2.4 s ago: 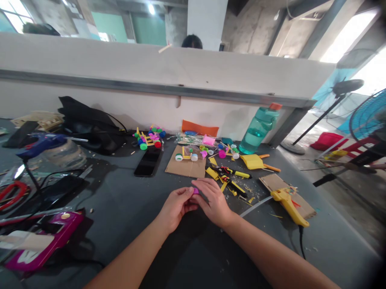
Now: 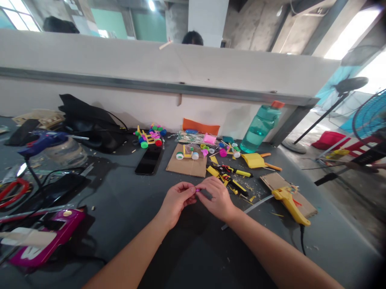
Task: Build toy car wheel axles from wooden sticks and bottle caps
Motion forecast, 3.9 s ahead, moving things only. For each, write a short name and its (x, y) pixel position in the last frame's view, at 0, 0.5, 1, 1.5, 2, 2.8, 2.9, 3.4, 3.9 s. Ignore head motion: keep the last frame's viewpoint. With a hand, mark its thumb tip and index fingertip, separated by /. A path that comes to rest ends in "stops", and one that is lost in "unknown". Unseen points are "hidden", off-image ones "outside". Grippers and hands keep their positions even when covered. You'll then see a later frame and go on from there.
purple clay lump: (197, 190) (195, 192) (193, 191) (189, 190) (192, 192) (193, 193) (193, 192) (183, 184) (186, 185)
left hand: (197, 188)/(194, 190) (196, 189)/(194, 189) (195, 190)/(194, 190) (193, 189)/(195, 188) (192, 190)/(195, 191) (195, 191)/(197, 192) (194, 189)/(196, 189) (182, 178)/(185, 185) (187, 179)/(188, 185)
right hand: (198, 192)/(195, 190) (198, 193)/(194, 191) (198, 194)/(198, 197) (209, 159)/(208, 161) (207, 141)/(212, 149) (204, 152)/(203, 154) (205, 152)/(202, 152) (190, 178)/(186, 171) (188, 183)/(178, 177)

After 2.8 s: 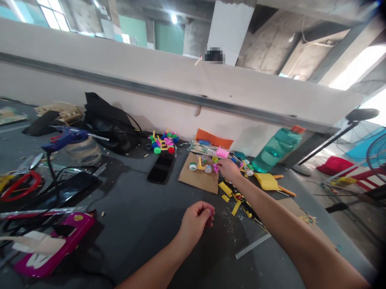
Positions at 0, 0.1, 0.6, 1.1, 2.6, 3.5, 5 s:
purple clay lump: (210, 212) (211, 211) (202, 201) (205, 202) (205, 199) (205, 204) hidden
yellow stick axle with white bottle caps: (200, 167) (200, 167) (200, 167) (200, 167) (200, 167) (200, 168) (183, 150)
left hand: (213, 210)/(214, 211) (213, 207)/(213, 208) (201, 194)/(202, 202) (207, 196)/(205, 202) (206, 195)/(206, 205) (206, 196)/(207, 206) (198, 190)/(201, 200)
right hand: (218, 166)/(216, 167) (219, 166)/(216, 166) (210, 196)/(205, 187) (207, 201)/(198, 193) (205, 203)/(198, 191) (209, 173)/(207, 169) (187, 164)/(191, 166)

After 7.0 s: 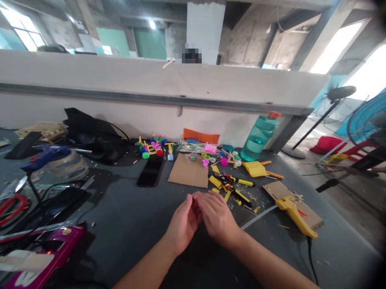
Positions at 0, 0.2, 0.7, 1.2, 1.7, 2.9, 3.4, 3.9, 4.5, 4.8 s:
purple clay lump: hidden hidden (195, 200) hidden hidden (154, 168) (141, 166) (155, 169) hidden hidden
left hand: (190, 194)/(201, 194) (179, 191)/(198, 190) (179, 186)/(200, 186) (172, 181)/(192, 179) (186, 188)/(187, 185) (155, 163)/(158, 161) (142, 161)/(145, 159) (157, 165)/(160, 163) (226, 213)/(224, 212) (233, 215)/(229, 213)
right hand: (202, 211)/(191, 200) (185, 240)/(183, 204) (186, 239)/(190, 195) (182, 225)/(183, 190) (186, 196)/(181, 187) (169, 258)/(182, 215) (158, 218)/(172, 192) outside/(183, 262) (261, 262)/(242, 247) outside/(208, 276)

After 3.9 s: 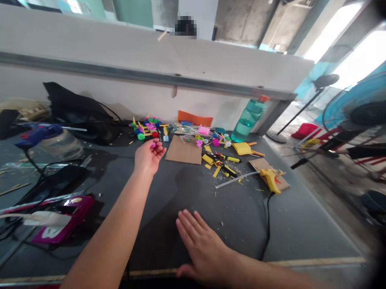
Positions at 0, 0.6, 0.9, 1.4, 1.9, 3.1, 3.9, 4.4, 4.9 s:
left hand: (156, 142)/(158, 140) (216, 181)/(214, 180) (221, 183)/(218, 182) (222, 166)/(219, 166) (205, 161)/(202, 156) (193, 157)/(193, 157) (198, 164)/(193, 165) (198, 164)/(194, 164) (198, 161)/(198, 160)
right hand: (182, 261)/(182, 214) (239, 209)/(227, 201) (212, 267)/(201, 221) (200, 231)/(195, 195) (211, 187)/(216, 171) (189, 176)/(198, 162) (224, 197)/(223, 175) (225, 216)/(220, 187) (210, 208)/(207, 183)

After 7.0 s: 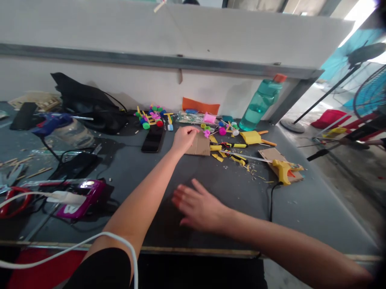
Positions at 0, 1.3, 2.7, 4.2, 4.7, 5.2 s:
purple clay lump: hidden hidden hidden (208, 143) (214, 111) (215, 116)
left hand: (196, 132)/(200, 133) (191, 134)/(195, 133) (194, 132)/(198, 133) (196, 135)/(205, 135) (219, 107)/(217, 113) (212, 109)/(209, 110)
right hand: (185, 220)/(177, 199) (222, 183)/(226, 165) (189, 199)/(188, 200) (197, 173)/(210, 150) (226, 158)/(221, 167) (187, 209)/(198, 174)

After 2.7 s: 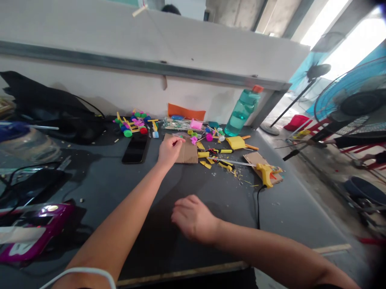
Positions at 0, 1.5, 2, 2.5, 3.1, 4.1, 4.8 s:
purple clay lump: hidden (196, 153) (200, 121) (201, 125) hidden hidden hidden
left hand: (181, 141)/(185, 142) (184, 144)/(193, 144) (205, 117)/(203, 123) (199, 118)/(196, 119) (182, 117)/(180, 115) (170, 129)/(167, 128) (188, 159)/(190, 159)
right hand: (177, 216)/(177, 216) (185, 187)/(198, 160) (214, 168)/(210, 177) (176, 230)/(187, 189) (157, 248)/(156, 206) (205, 196)/(216, 177) (230, 178)/(226, 175)

